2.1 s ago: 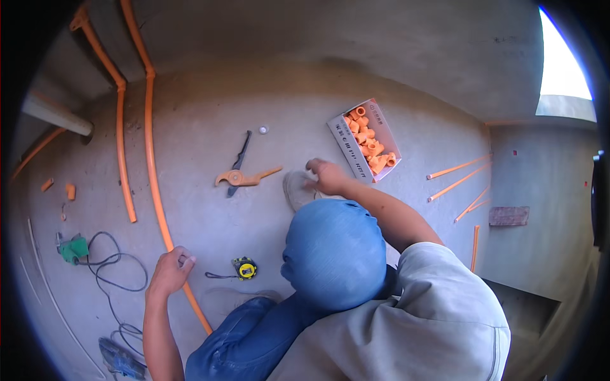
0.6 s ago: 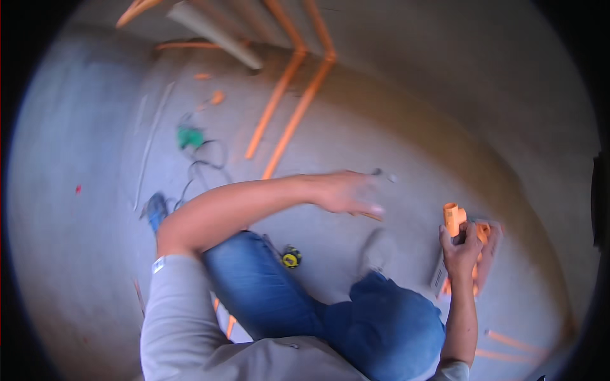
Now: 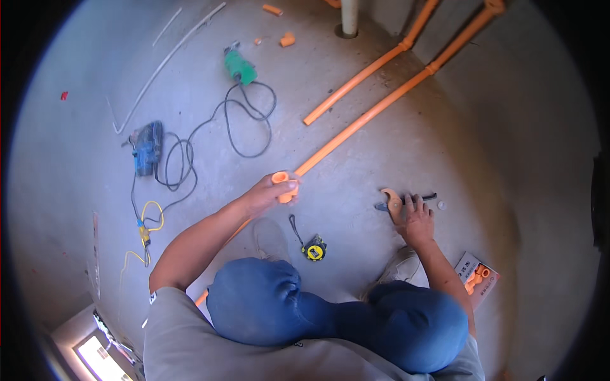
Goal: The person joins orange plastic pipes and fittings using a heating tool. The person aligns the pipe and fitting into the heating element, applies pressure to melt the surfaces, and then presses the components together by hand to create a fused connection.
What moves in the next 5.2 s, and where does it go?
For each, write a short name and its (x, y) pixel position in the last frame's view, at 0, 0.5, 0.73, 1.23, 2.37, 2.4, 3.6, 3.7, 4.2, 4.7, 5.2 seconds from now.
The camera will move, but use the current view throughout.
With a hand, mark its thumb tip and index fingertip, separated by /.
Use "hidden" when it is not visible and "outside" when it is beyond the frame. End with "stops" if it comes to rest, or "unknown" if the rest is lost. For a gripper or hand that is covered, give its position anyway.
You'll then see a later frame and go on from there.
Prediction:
orange tee pipe fitting: (283, 187) (276, 205) (265, 194) (286, 179) hidden hidden hidden hidden hidden hidden (315, 157)
short orange pipe offcut: (273, 10) (273, 10) (273, 10) (273, 10) (270, 11) (271, 13) (304, 88) (305, 92) (310, 94) (335, 102) (337, 106)
orange and black pipe cutter: (396, 206) (404, 209) (433, 189) stops
left hand: (295, 187)/(302, 183) (281, 187)/(285, 191) (274, 175)/(275, 176) (311, 156)/(310, 158) (317, 165)/(305, 162) (319, 164)/(306, 159) (314, 131)/(305, 130) (313, 129)/(304, 128) (310, 131)/(302, 131) (315, 125)/(307, 130) (314, 124)/(313, 132)
right hand: (399, 225)/(409, 193) (411, 225)/(421, 195) (433, 208)/(444, 185) (375, 258)/(374, 258) (277, 22)/(277, 20) (277, 22)/(277, 20) (318, 96)/(311, 81) (320, 100)/(316, 86) (313, 96)/(310, 90) (328, 95)/(328, 90) (327, 92)/(330, 86)

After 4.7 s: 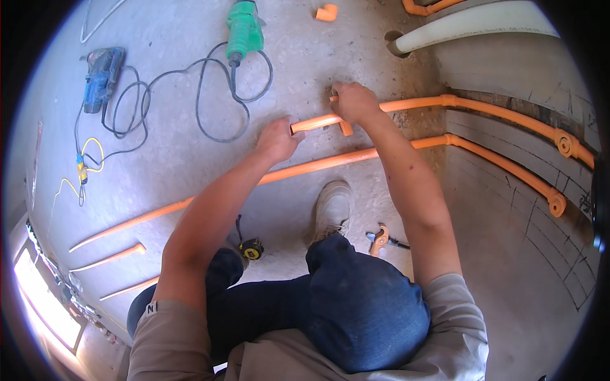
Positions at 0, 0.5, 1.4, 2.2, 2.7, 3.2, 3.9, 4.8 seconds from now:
orange tee pipe fitting: hidden (288, 160) (292, 148) (283, 162) (237, 210) (193, 187) (229, 200) (203, 150)
green pipe heating tool: (244, 28) (244, 28) (244, 28) (244, 28) (244, 28) (271, 16) (397, 209) (316, 223)
orange pipe with elbow joint: (383, 108) (385, 109) (375, 109) (369, 108) stops
left hand: (305, 130)/(293, 129) (304, 125)/(297, 127) (293, 111)/(298, 125) (302, 136)/(296, 144) (249, 195)/(261, 188) (189, 178)/(204, 171) (219, 213)/(223, 204) (210, 136)/(208, 148)
right hand: (337, 102)/(340, 94) (339, 100)/(345, 93) (360, 115)/(374, 104) (360, 115)/(371, 102) (239, 20)/(270, 40) (280, 27)/(293, 24) (379, 265)/(407, 215) (308, 248)/(311, 246)

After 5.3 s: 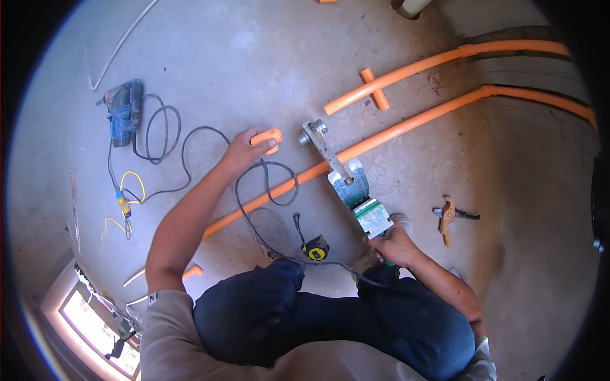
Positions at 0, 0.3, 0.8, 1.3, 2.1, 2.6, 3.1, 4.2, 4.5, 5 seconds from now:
orange tee pipe fitting: (268, 140) (279, 146) (293, 138) (299, 136) (301, 135) (300, 135) (302, 135) (304, 133) (306, 132) (309, 130)
green pipe heating tool: (365, 208) (365, 201) (368, 199) (373, 204) (373, 206) (374, 206) (378, 208) (379, 209) (380, 209) (389, 204)
left hand: (278, 140)/(272, 138) (281, 135)/(285, 144) (294, 127)/(298, 134) (298, 125)/(305, 131) (300, 118)/(304, 129) (305, 120)/(305, 128) (305, 124)/(304, 131) (309, 123)/(305, 126) (311, 122)/(308, 124) (317, 121)/(313, 122)
right hand: (364, 237)/(369, 234) (363, 232)/(367, 231) (367, 230)/(370, 228) (371, 232)/(368, 221) (370, 234)/(368, 221) (372, 234)/(369, 221) (375, 237)/(371, 225) (376, 235)/(371, 221) (376, 236)/(372, 223) (383, 236)/(381, 231)

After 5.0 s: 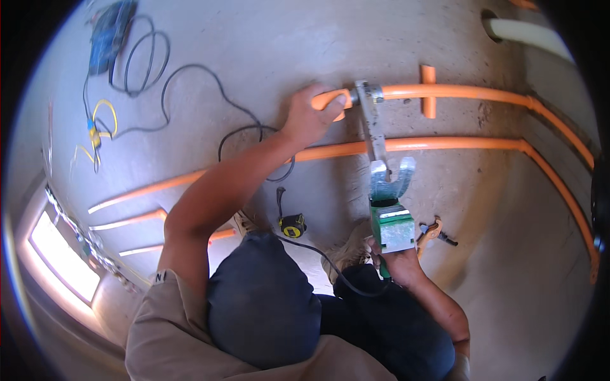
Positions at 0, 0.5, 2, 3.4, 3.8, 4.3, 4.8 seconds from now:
left hand: (346, 97)/(338, 93) (347, 99)/(338, 96) (341, 112)/(327, 93) stops

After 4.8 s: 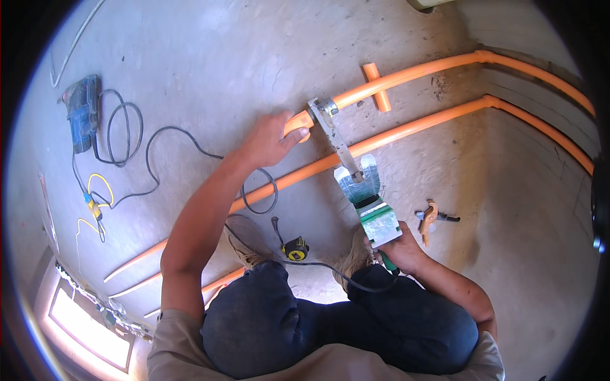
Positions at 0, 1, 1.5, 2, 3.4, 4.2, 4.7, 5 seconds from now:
green pipe heating tool: (373, 211) (361, 193) (368, 191) (362, 202) (364, 213) stops
left hand: (308, 129)/(291, 124) (296, 122)/(275, 110) (288, 116)/(280, 116) (295, 116)/(291, 117) (295, 117)/(291, 119) (295, 115)/(290, 118) (294, 115)/(289, 118) (295, 118)/(293, 122)
right hand: (367, 237)/(366, 236) (361, 226)/(361, 227) (366, 223)/(368, 225) (364, 234)/(363, 231) (363, 239)/(361, 234) stops

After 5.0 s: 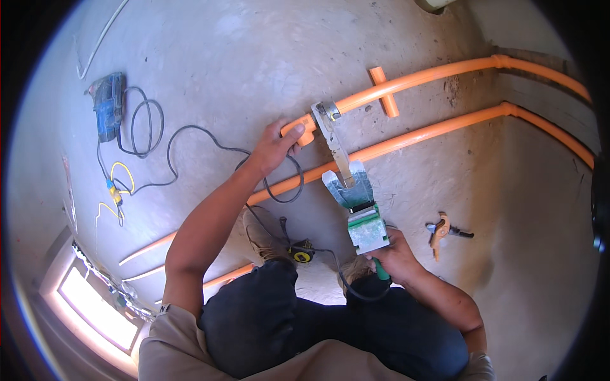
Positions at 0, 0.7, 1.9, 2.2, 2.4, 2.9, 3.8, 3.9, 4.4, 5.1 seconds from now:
orange tee pipe fitting: (300, 130) (301, 127) (309, 125) (307, 126) (306, 126) (305, 126) (300, 127) (300, 128) (326, 75) (384, 101)
green pipe heating tool: (363, 218) (367, 216) (380, 213) (378, 214) (376, 214) (374, 214) (372, 214) (371, 214) (367, 211) (357, 211)
left hand: (302, 122)/(303, 126) (310, 125)/(307, 125) (316, 124)/(311, 120) (316, 127)/(312, 123) (314, 127)/(311, 121) (314, 128)/(310, 123) (309, 137)/(299, 120) (308, 135)/(297, 123) (333, 73)/(326, 75) (397, 102)/(379, 98)

